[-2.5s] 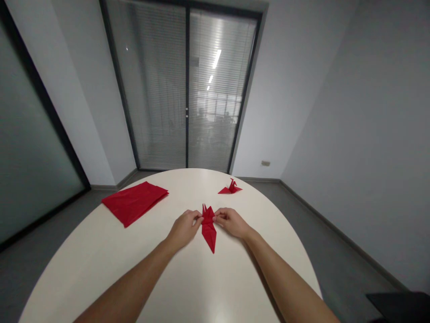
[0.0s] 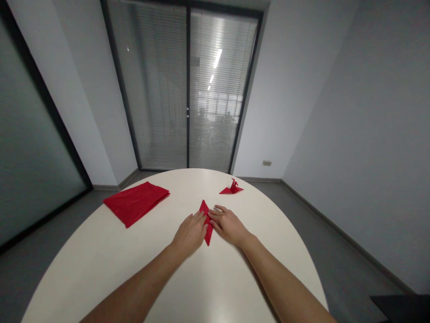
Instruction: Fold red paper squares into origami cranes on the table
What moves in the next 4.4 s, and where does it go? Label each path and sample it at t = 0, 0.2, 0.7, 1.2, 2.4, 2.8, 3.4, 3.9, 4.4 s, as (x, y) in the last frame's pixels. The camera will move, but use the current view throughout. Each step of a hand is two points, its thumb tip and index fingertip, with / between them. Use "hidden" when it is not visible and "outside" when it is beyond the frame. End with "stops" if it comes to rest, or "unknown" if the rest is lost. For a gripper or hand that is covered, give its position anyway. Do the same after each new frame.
left hand: (206, 224)/(210, 218) (207, 225)/(210, 217) (209, 229)/(213, 219) (210, 230)/(215, 218) (212, 236)/(213, 223) (207, 225)/(208, 225) (204, 224)/(213, 220) stops
right hand: (211, 221)/(203, 217) (211, 220)/(205, 218) (211, 223)/(207, 220) (216, 214)/(214, 215) (218, 221)/(214, 222) (216, 230)/(212, 230) (220, 222)/(210, 221) stops

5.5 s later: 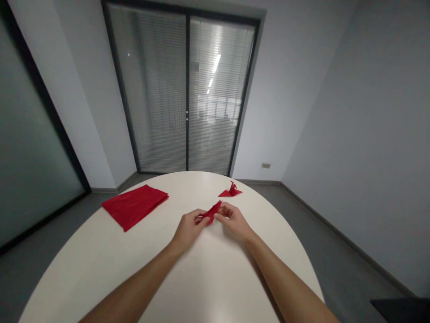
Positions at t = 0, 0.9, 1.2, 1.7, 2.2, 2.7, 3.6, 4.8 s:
red origami paper crane: (210, 214) (210, 230) (207, 232) (207, 234) (205, 234) (206, 221) stops
left hand: (211, 218)/(212, 216) (208, 219)/(205, 218) (201, 221)/(201, 223) (201, 224)/(205, 223) (196, 232)/(207, 229) (203, 227)/(205, 228) (198, 219)/(199, 220) (204, 227)/(208, 226)
right hand: (213, 215)/(214, 212) (208, 221)/(212, 217) (209, 224)/(211, 224) (210, 223)/(210, 221) (215, 231)/(205, 226) (212, 229)/(208, 228) (211, 220)/(211, 228) (217, 219)/(211, 217)

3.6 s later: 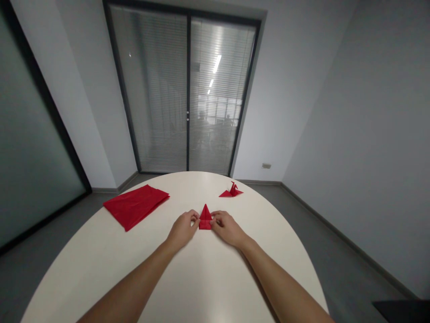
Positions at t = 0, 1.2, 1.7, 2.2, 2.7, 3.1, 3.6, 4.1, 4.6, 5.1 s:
left hand: (199, 219)/(200, 220) (204, 227)/(209, 227) (203, 227)/(208, 227) (200, 226)/(203, 227) (208, 232)/(209, 223) (209, 235)/(209, 223) (208, 237)/(211, 227) (207, 234)/(210, 229) (206, 235)/(211, 226) (201, 227)/(205, 228)
right hand: (211, 221)/(212, 229) (218, 220)/(212, 218) (217, 225)/(210, 226) (213, 228)/(206, 224) (211, 233)/(205, 227) (213, 230)/(206, 215) (214, 223)/(209, 211) (216, 215)/(213, 211) (214, 223)/(211, 213) (214, 224)/(205, 223)

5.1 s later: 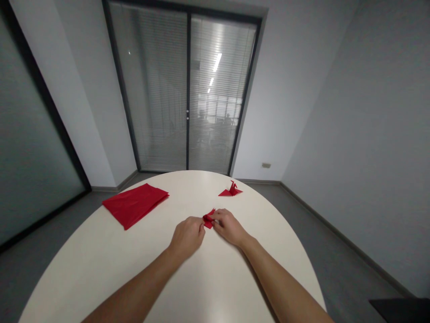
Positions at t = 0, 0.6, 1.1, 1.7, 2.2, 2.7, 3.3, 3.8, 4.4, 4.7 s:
left hand: (201, 225)/(204, 226) (201, 223)/(209, 220) (205, 228)/(209, 224) (208, 231)/(211, 225) (207, 228)/(211, 224) (202, 223)/(207, 222) (207, 215)/(205, 214) stops
right hand: (214, 223)/(205, 221) (209, 228)/(204, 223) (215, 230)/(210, 231) (212, 229)/(208, 224) (212, 227)/(209, 226) (212, 225)/(209, 218) (210, 219)/(212, 207) (213, 213)/(215, 214) (214, 217)/(212, 216) (217, 218)/(213, 215)

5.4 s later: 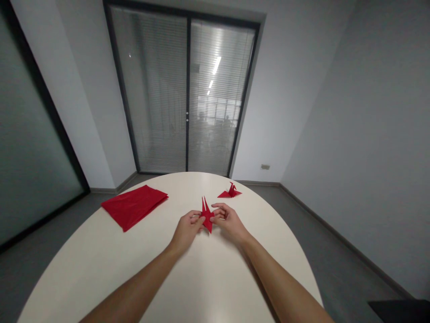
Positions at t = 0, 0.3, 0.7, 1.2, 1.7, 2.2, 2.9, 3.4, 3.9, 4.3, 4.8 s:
right hand: (210, 220)/(211, 208) (211, 215)/(210, 216) (209, 219)/(211, 216) (208, 220)/(210, 216) (211, 214)/(211, 212) (212, 213)/(211, 211) (217, 209)/(219, 207) stops

